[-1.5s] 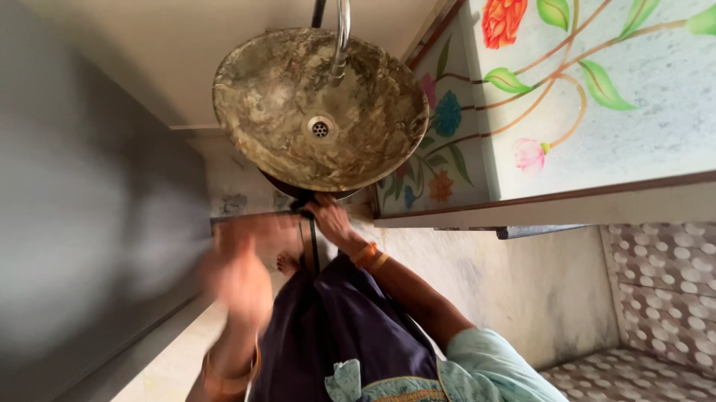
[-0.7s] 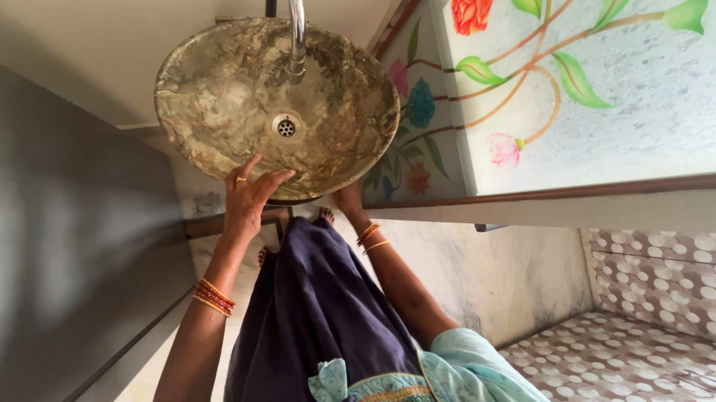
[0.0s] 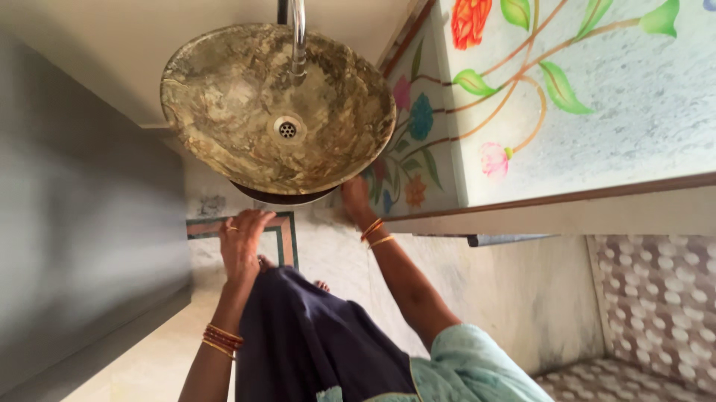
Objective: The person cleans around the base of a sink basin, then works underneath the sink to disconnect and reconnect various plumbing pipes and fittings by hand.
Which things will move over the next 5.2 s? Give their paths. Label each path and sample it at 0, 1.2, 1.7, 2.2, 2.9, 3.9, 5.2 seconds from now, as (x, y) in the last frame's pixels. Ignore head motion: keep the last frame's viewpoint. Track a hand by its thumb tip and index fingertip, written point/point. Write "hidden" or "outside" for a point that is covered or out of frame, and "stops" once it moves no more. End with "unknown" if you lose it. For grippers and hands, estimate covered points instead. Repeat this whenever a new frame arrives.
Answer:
small black cleaning cloth: hidden (309, 205) (343, 189) (285, 212) (222, 141) (321, 195) (262, 199)
left hand: (259, 236)/(268, 211) (292, 191)/(301, 187) (286, 192)/(297, 191) (282, 195)/(288, 206) (218, 206)/(193, 194) (257, 184)/(266, 181) (255, 184)/(251, 180)
right hand: (342, 177)/(337, 171) (325, 212)/(316, 201) (354, 195)/(345, 187) (296, 214)/(293, 206) (212, 168)/(221, 152) (322, 202)/(323, 196) (273, 204)/(261, 199)

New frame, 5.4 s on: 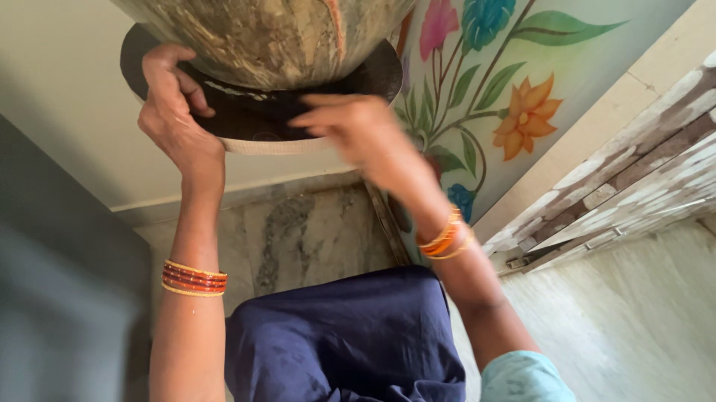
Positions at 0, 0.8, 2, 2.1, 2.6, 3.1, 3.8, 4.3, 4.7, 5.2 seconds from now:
small black cleaning cloth: (288, 111) (370, 73) hidden hidden (382, 60) (369, 77) (294, 88) (285, 98) (189, 93) (167, 80)
left hand: (177, 80)/(190, 59) (294, 113)/(329, 106) (296, 119)/(325, 111) (299, 117)/(326, 111) (303, 109)/(327, 101) (284, 77)/(295, 75) (284, 126)/(311, 101) (266, 134)/(298, 107) (145, 107)/(188, 92) (122, 79)/(162, 73)
right hand: (332, 129)/(305, 118) (395, 74)/(383, 63) (363, 27)/(362, 7) (362, 31)/(359, 11) (396, 59)/(376, 43) (363, 135)/(319, 98) unknown

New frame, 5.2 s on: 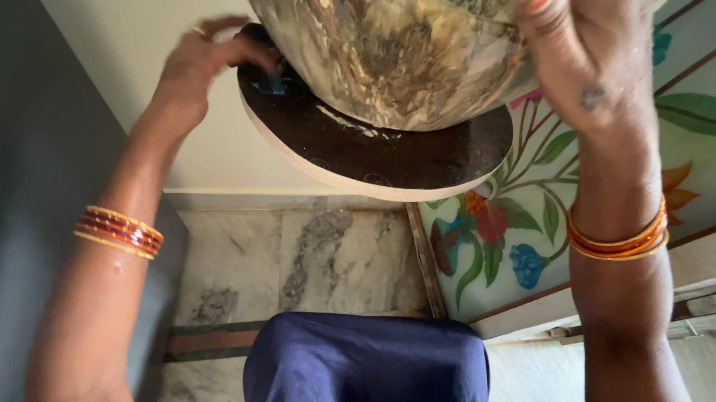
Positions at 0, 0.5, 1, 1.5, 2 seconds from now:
small black cleaning cloth: (270, 74) (269, 58) (268, 32) hidden hidden
left hand: (229, 65)/(267, 65) (208, 85)/(277, 66) (211, 40)/(270, 31) (308, 25)/(323, 12) (313, 10)/(324, 6)
right hand: outside/(529, 20) (553, 7)/(546, 16) (548, 19)/(541, 5) (526, 33)/(533, 7) (520, 33)/(526, 13)

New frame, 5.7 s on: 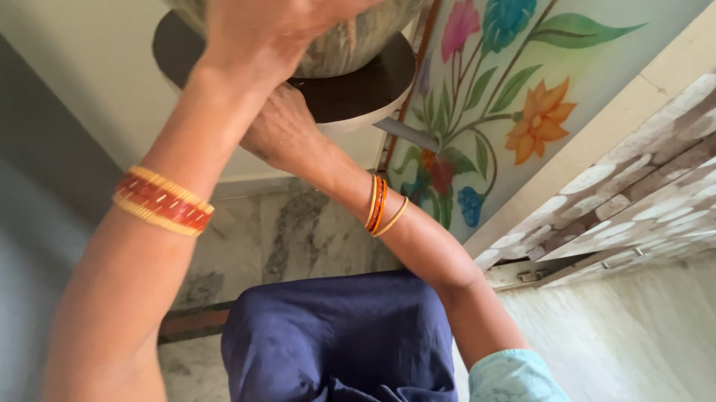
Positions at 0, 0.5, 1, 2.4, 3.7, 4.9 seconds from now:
small black cleaning cloth: hidden (369, 90) (384, 69) (388, 58) (395, 72) hidden
right hand: (230, 114)/(231, 101) (363, 90)/(370, 80) (381, 70)/(379, 57) (399, 53)/(388, 43) (399, 54)/(393, 45) (373, 19)/(375, 4)

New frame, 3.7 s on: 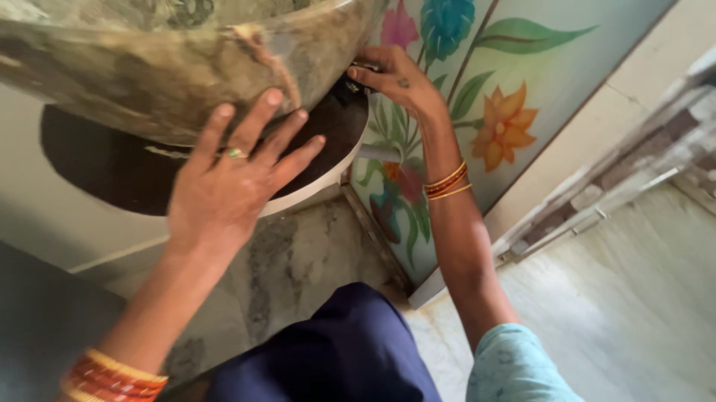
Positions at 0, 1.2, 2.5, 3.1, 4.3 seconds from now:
small black cleaning cloth: (351, 87) hidden hidden hidden (302, 144)
left hand: (256, 160)/(316, 131) (241, 178)/(306, 157) (273, 209)/(314, 172) (221, 194)/(296, 157) (237, 171)/(276, 144)
right hand: (351, 68)/(342, 58) (310, 26)/(308, 10) (281, 37)/(276, 24) (297, 30)/(292, 14) (297, 177)/(289, 149)

